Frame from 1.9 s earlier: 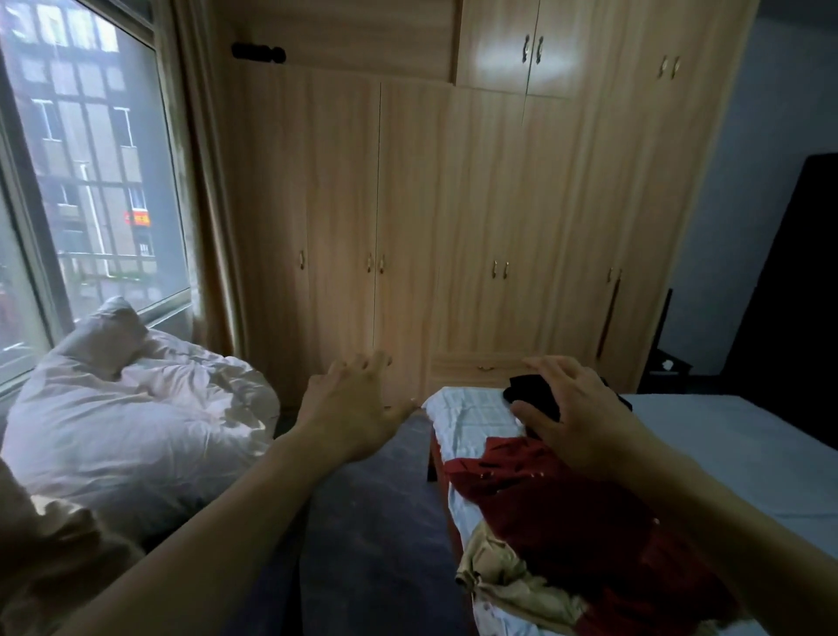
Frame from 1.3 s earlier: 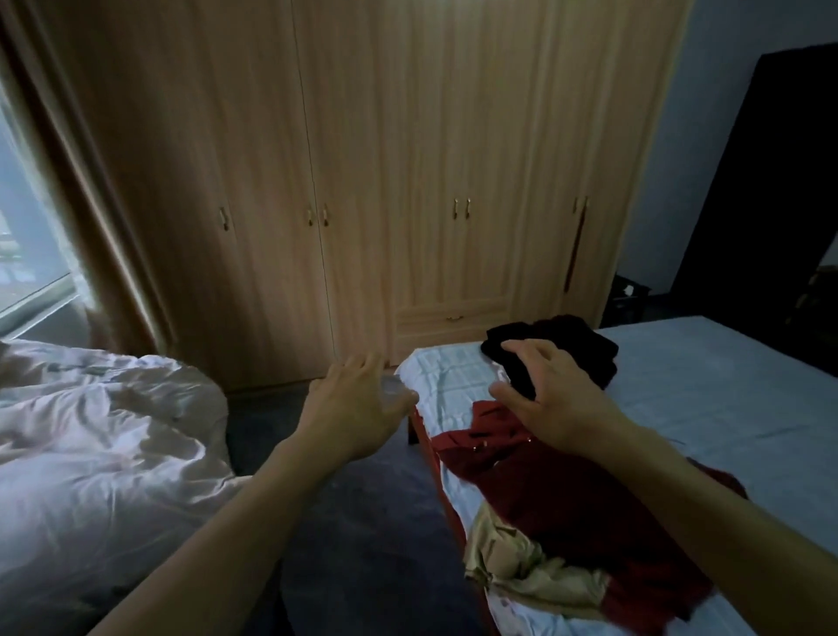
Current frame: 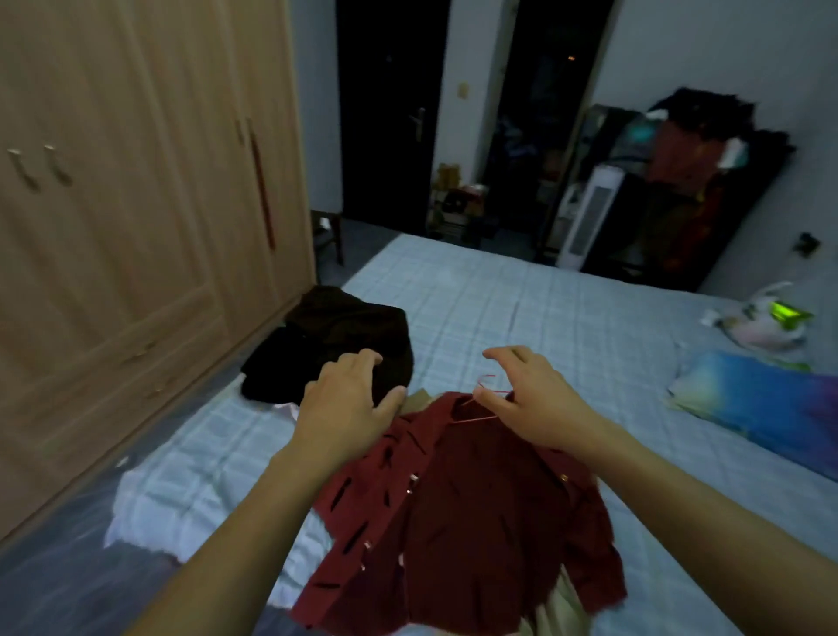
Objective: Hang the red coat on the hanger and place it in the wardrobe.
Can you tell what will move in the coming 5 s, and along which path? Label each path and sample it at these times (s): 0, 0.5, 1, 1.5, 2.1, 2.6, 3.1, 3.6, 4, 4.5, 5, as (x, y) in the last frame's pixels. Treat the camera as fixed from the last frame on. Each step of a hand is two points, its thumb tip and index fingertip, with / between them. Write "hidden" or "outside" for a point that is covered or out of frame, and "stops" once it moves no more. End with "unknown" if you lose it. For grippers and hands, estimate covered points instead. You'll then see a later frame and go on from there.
red coat on an orange hanger: (465, 511) (465, 511) (465, 511) (465, 511) (489, 491) (489, 487) (491, 463) (504, 418) (513, 367) (347, 331) outside
left hand: (404, 386)/(377, 356) (488, 358)/(469, 338) (487, 356)/(474, 347) (462, 367)/(456, 368) (448, 400)/(448, 394) (458, 412)/(458, 397) (459, 387)/(461, 386) (471, 341)/(475, 337) (458, 284)/(462, 277) (247, 239)/(244, 225) outside
right hand: (473, 387)/(484, 350) (556, 372)/(569, 349) (541, 361)/(544, 348) (521, 372)/(525, 366) (532, 402)/(528, 394) (523, 390)/(526, 390) (541, 371)/(543, 370) (570, 343)/(574, 342) (583, 289)/(589, 291) (432, 232)/(438, 230) (49, 202)/(60, 202)

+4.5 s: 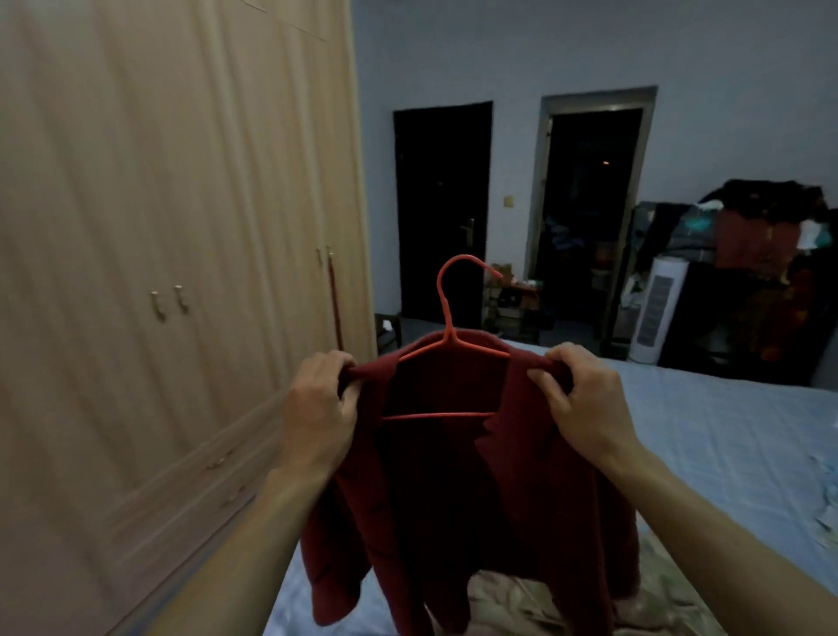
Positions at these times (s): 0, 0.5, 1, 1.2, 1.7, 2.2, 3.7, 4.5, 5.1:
red coat on an orange hanger: (458, 485) (76, 570) outside outside outside outside outside outside outside
left hand: (355, 383)/(355, 372) outside outside outside outside outside outside outside outside
right hand: (533, 371)/(540, 370) (212, 374)/(220, 373) (88, 345)/(99, 343) (43, 335)/(57, 335) outside outside outside outside outside

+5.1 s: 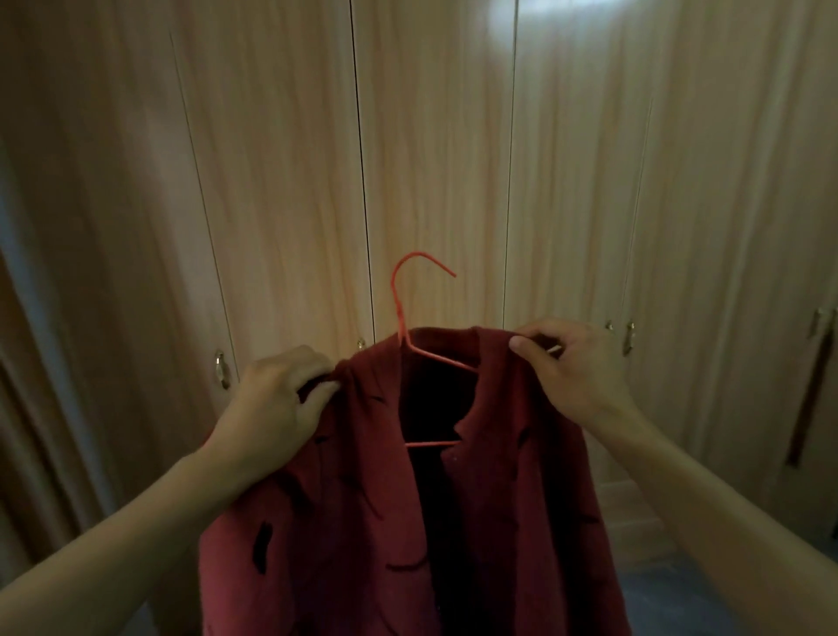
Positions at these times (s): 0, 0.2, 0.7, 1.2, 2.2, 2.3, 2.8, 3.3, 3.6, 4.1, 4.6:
red coat on an orange hanger: (419, 505) (408, 498) (374, 498) (327, 491) (351, 396) (348, 396) (321, 394) (326, 383) (327, 382) (314, 402) (360, 413)
wooden wardrobe door: (436, 236) (436, 236) (436, 236) (436, 236) (436, 236) (436, 236) (436, 236) (428, 298) (424, 301) (423, 303) (482, 309)
left hand: (338, 381)/(336, 383) (353, 385)/(358, 386) (308, 382)/(314, 376) (275, 391)/(285, 374) (324, 349)/(322, 350) (320, 352)/(319, 350) (307, 358)/(308, 358) (315, 353)/(316, 356) (313, 350)/(312, 353) (310, 360)/(312, 363) (355, 360)/(359, 364)
right hand: (514, 337)/(507, 343) (460, 320)/(455, 325) (436, 361)/(425, 361) (400, 356)/(390, 360) (379, 342)/(375, 342) (372, 345)/(368, 342) (349, 342)/(355, 335) (376, 358)/(379, 343) (377, 358)/(378, 346) (377, 378)/(389, 356) (446, 388)/(456, 376)

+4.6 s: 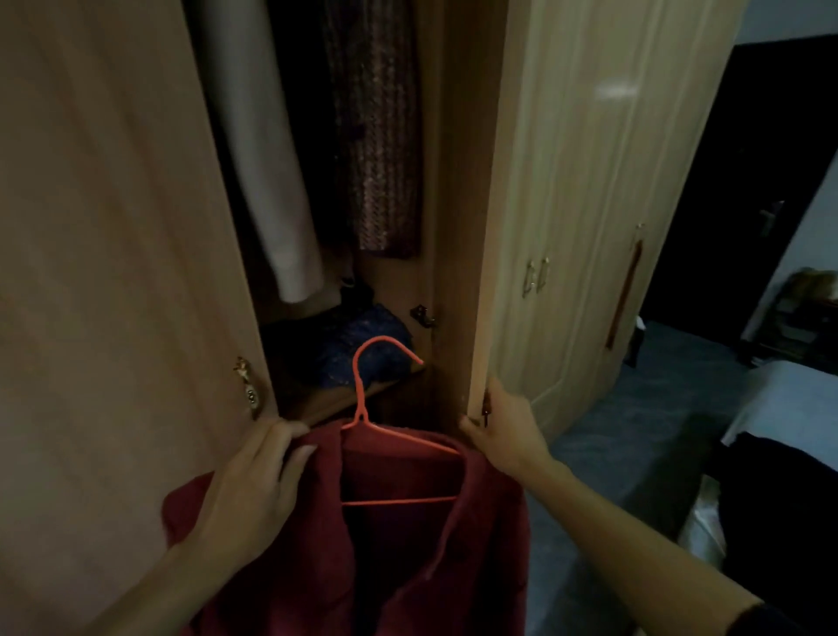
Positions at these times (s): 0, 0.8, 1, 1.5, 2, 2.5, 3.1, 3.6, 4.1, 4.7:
red coat on an orange hanger: (367, 551) (507, 500) (507, 489) (478, 468) (416, 453) (334, 446) (339, 410) (391, 407) (414, 478) outside
wooden wardrobe door: (482, 275) (547, 222) (543, 203) stops
wooden wardrobe door: (111, 315) (111, 315) (111, 315) (111, 315) (111, 315) (111, 315) outside (4, 216) outside outside
left hand: (310, 440)/(303, 435) (450, 393)/(432, 389) (442, 378)/(429, 373) (417, 359)/(406, 348) (350, 349)/(340, 339) (244, 349)/(242, 347) (234, 305)/(229, 278) (259, 284)/(253, 276) (236, 379)/(230, 368) outside
right hand: (460, 418)/(468, 393) (608, 374)/(628, 318) (599, 376)/(593, 342) (556, 370)/(550, 359) (470, 331)/(466, 321) (420, 331)/(417, 325) (402, 320)/(399, 314) (423, 320)/(420, 315) (447, 348)/(445, 334) (364, 451)/(363, 436)

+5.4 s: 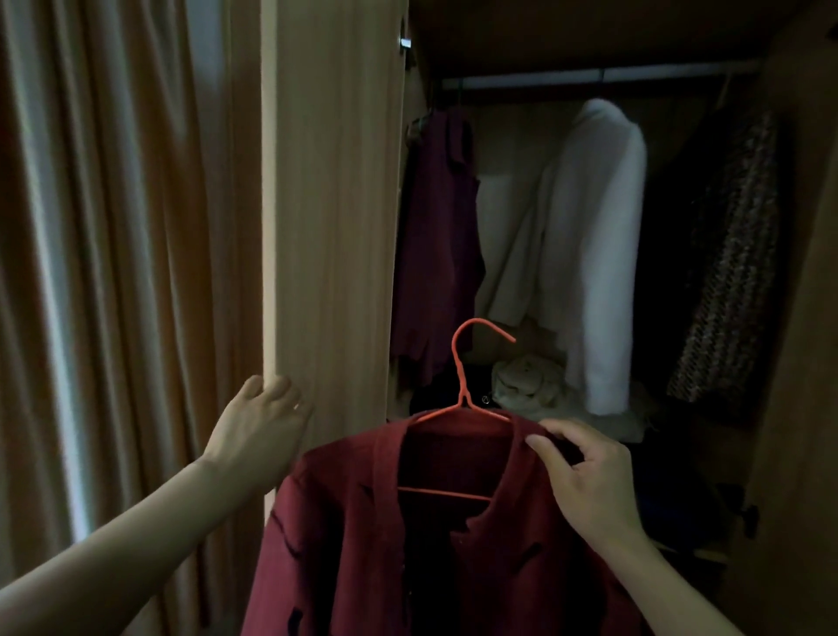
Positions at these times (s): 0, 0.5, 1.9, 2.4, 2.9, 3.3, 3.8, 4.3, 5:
red coat on an orange hanger: (439, 544) (489, 538) (485, 284) (442, 242) (443, 222) (449, 192) (440, 174) (439, 199) (442, 224)
wooden wardrobe door: (330, 275) (286, 12) (286, 12) (286, 12) (286, 12) (286, 12) (286, 12) (286, 12) hidden
left hand: (276, 448)/(285, 426) (396, 424)/(404, 408) (437, 195)/(432, 187) unknown
right hand: (530, 438)/(533, 426) (565, 426)/(569, 417) (547, 223)/(549, 214) (506, 192)/(504, 185) (494, 168)/(493, 162) (492, 144)/(493, 141) (478, 138)/(479, 129) (469, 163)/(474, 148) (474, 197)/(479, 188)

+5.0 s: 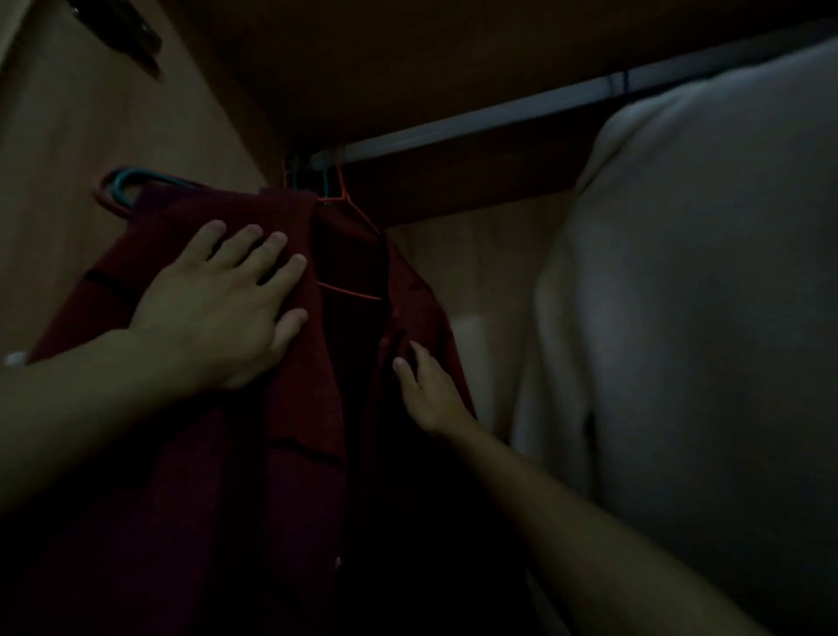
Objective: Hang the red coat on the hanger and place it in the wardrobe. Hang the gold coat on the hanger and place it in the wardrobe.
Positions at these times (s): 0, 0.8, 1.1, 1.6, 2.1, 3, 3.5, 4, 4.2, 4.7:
red coat on an orange hanger: (301, 439) (295, 305) (295, 305) (295, 305) hidden hidden hidden hidden hidden hidden
white coat: (707, 354) (750, 380) (763, 366) outside outside outside outside hidden hidden hidden
left hand: (305, 302)/(294, 248) (560, 232)/(533, 203) (643, 233)/(594, 205) (750, 209)/(690, 189) outside outside unknown
right hand: (399, 358)/(412, 339) (599, 263)/(584, 208) (660, 246)/(651, 176) (793, 217)/(767, 145) outside outside unknown

